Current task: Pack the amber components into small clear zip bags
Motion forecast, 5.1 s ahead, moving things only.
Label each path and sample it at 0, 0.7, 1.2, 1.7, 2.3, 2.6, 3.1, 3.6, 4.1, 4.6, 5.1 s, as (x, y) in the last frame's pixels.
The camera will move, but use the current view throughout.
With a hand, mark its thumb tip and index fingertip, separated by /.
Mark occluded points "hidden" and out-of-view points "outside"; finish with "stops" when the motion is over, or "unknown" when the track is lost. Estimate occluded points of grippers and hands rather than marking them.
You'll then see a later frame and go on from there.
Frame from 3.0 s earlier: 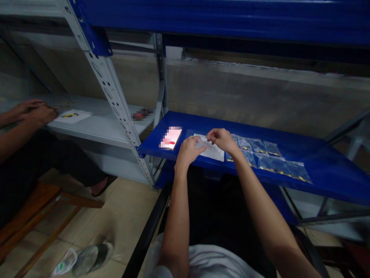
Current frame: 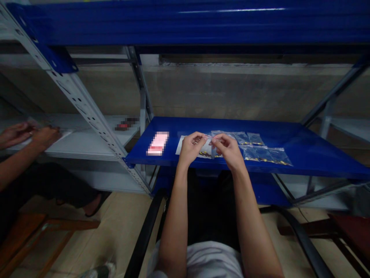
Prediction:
small clear zip bag: (208, 148) (213, 150) (220, 144) (218, 140) (235, 142) (269, 135) (276, 141) (270, 141) stops
left hand: (209, 138)/(208, 139) (213, 140)/(213, 141) (218, 147)/(218, 140) (214, 144)/(214, 140) (229, 148)/(226, 142) (263, 140)/(267, 140) (269, 138)/(274, 138) (210, 138)/(212, 137) (193, 153)/(192, 146) (191, 144)/(191, 142) (200, 148)/(203, 147)
right hand: (211, 139)/(213, 142) (216, 140)/(215, 142) (226, 136)/(224, 138) (220, 148)/(222, 146) (239, 149)/(243, 144) unknown

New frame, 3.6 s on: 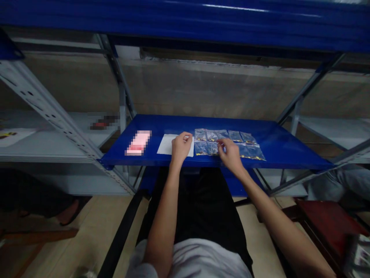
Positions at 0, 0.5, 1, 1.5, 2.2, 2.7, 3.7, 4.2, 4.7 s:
small clear zip bag: (201, 148) (201, 148) (201, 148) (201, 148) (201, 148) (201, 148) (201, 149) (197, 138) (191, 145)
left hand: (190, 137)/(192, 136) (174, 152)/(174, 145) (172, 143)/(173, 141) (181, 147)/(185, 145) (196, 153)/(193, 148) (192, 151)/(193, 146) (198, 142)/(200, 144) (198, 135)/(196, 132) (192, 146)/(191, 144)
right hand: (220, 145)/(215, 142) (198, 169)/(189, 160) (197, 171)/(186, 161) (200, 168)/(191, 158) (201, 167)/(194, 156) (201, 166)/(195, 157) (198, 165)/(195, 159) (193, 130)/(197, 137) (188, 141)/(192, 145)

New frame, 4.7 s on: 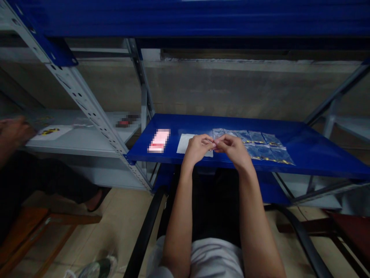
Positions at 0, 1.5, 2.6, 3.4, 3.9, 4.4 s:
small clear zip bag: (214, 144) (211, 142) (199, 131) (190, 130) (190, 130) (195, 122)
left hand: (215, 145)/(214, 143) (208, 139)/(214, 136) (183, 130)/(185, 126) (188, 139)/(187, 133) (188, 139)/(187, 132) (185, 135)/(185, 130)
right hand: (214, 140)/(216, 144) (214, 142)/(213, 147) (202, 128)/(204, 128) (191, 129)/(189, 129) (192, 127)/(190, 127) (198, 120)/(201, 118)

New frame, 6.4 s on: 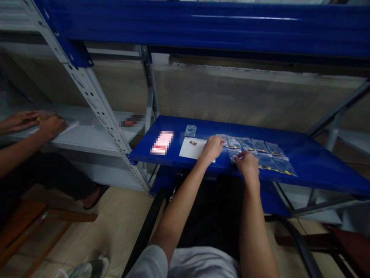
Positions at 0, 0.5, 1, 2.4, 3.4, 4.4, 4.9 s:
small clear zip bag: (235, 156) (235, 155) (233, 155) (220, 149) (213, 149) (216, 149) (211, 149)
left hand: (219, 142)/(225, 141) (228, 153)/(230, 151) (230, 154)/(235, 152) (220, 150)/(225, 149) (214, 147)/(216, 150) (214, 148)/(215, 152) (210, 146)/(215, 146)
right hand: (236, 158)/(237, 157) (233, 161)/(234, 164) (232, 149)/(234, 157) (220, 145)/(222, 145) (216, 146)/(218, 145) (218, 149)/(218, 147) (217, 146)/(215, 148)

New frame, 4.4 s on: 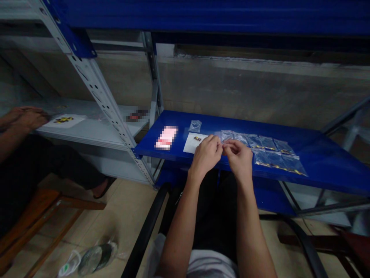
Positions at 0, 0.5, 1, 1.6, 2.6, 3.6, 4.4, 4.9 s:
small clear zip bag: (223, 145) (219, 145) (219, 145) (218, 143) (207, 130) (211, 126) (204, 128) (207, 128)
left hand: (219, 144)/(220, 149) (215, 143)/(221, 143) (212, 144)/(222, 141) (210, 145)/(215, 136) (202, 132)/(206, 128) (206, 126)/(209, 120) (201, 126)/(201, 123) (228, 142)/(226, 141)
right hand: (224, 146)/(223, 144) (222, 143)/(221, 145) (222, 145)/(223, 149) (225, 144)/(228, 142) (209, 130)/(209, 126) (216, 129)/(218, 126) (209, 127)/(208, 126) unknown

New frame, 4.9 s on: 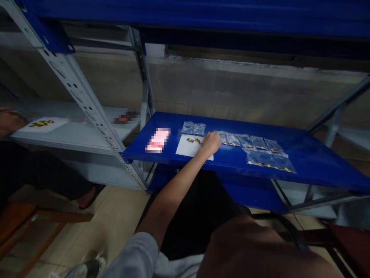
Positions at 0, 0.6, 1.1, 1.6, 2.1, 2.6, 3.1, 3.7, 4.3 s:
small clear zip bag: (222, 137) (221, 137) (220, 136) (213, 149) (210, 147) (216, 152) (217, 151) (219, 148) (215, 146)
left hand: (222, 142)/(220, 141) (218, 137)/(221, 139) (220, 146)/(223, 144) (207, 143)/(209, 140) (214, 144)/(210, 145) (220, 150)/(218, 150) (216, 148)/(216, 149) (218, 145)/(221, 146) (211, 145)/(219, 143)

